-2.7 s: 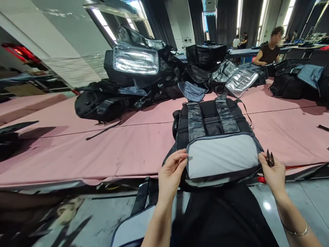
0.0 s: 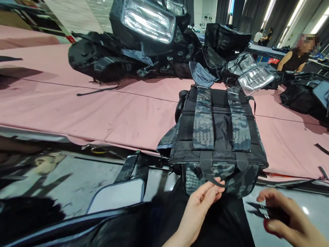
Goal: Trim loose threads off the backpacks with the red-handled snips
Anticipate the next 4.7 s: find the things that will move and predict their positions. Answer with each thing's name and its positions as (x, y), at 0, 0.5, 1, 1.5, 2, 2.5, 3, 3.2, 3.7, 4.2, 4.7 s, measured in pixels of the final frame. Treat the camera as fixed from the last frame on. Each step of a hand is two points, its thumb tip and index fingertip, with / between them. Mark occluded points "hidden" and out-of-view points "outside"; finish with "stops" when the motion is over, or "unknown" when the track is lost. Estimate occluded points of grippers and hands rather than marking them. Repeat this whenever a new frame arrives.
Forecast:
red-handled thread snips: (268, 213) (230, 186) (226, 186) (232, 179) (226, 184) (231, 185) (261, 193) (254, 196) (253, 196) (251, 194) (241, 187)
left hand: (215, 190)/(219, 181) (214, 187)/(216, 190) (213, 187)/(215, 191) (208, 185)/(205, 180) (207, 185)/(208, 178) (208, 186)/(206, 179) (239, 191)/(239, 185) (236, 186)/(235, 184) (236, 190)/(237, 185) (235, 191)/(235, 185) (229, 194)/(232, 196)
right hand: (266, 223)/(258, 204) (222, 189)/(222, 182) (221, 190)/(222, 186) (224, 181)/(226, 175) (220, 189)/(220, 183) (226, 188)/(226, 184) (257, 190)/(256, 187) (248, 196)/(248, 192) (247, 194)/(246, 193) (245, 193)/(245, 192) (232, 184)/(237, 192)

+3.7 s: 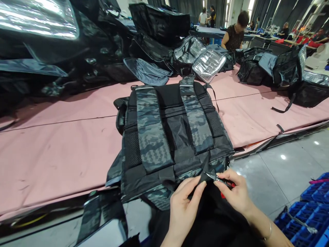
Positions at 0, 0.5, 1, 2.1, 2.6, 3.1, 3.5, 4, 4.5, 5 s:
black backpack with camouflage straps: (174, 139) (172, 141) (172, 140) (172, 137) (179, 139) (143, 131) (146, 132) (152, 133) stops
red-handled thread snips: (223, 181) (222, 180) (213, 177) (229, 179) (277, 161) (236, 139) (216, 123) (221, 143) (199, 176) (192, 162)
left hand: (205, 186)/(206, 180) (203, 187)/(204, 180) (199, 192)/(203, 193) (180, 174)/(188, 157) (130, 179)/(150, 173) unknown
right hand: (217, 183)/(217, 181) (216, 182)/(217, 181) (203, 179)/(210, 183) (223, 179)/(224, 175) (276, 167)/(269, 162) (232, 136)/(227, 136) (208, 123)/(209, 126) (213, 141)/(207, 149) (188, 179)/(192, 179) (195, 163)/(192, 157)

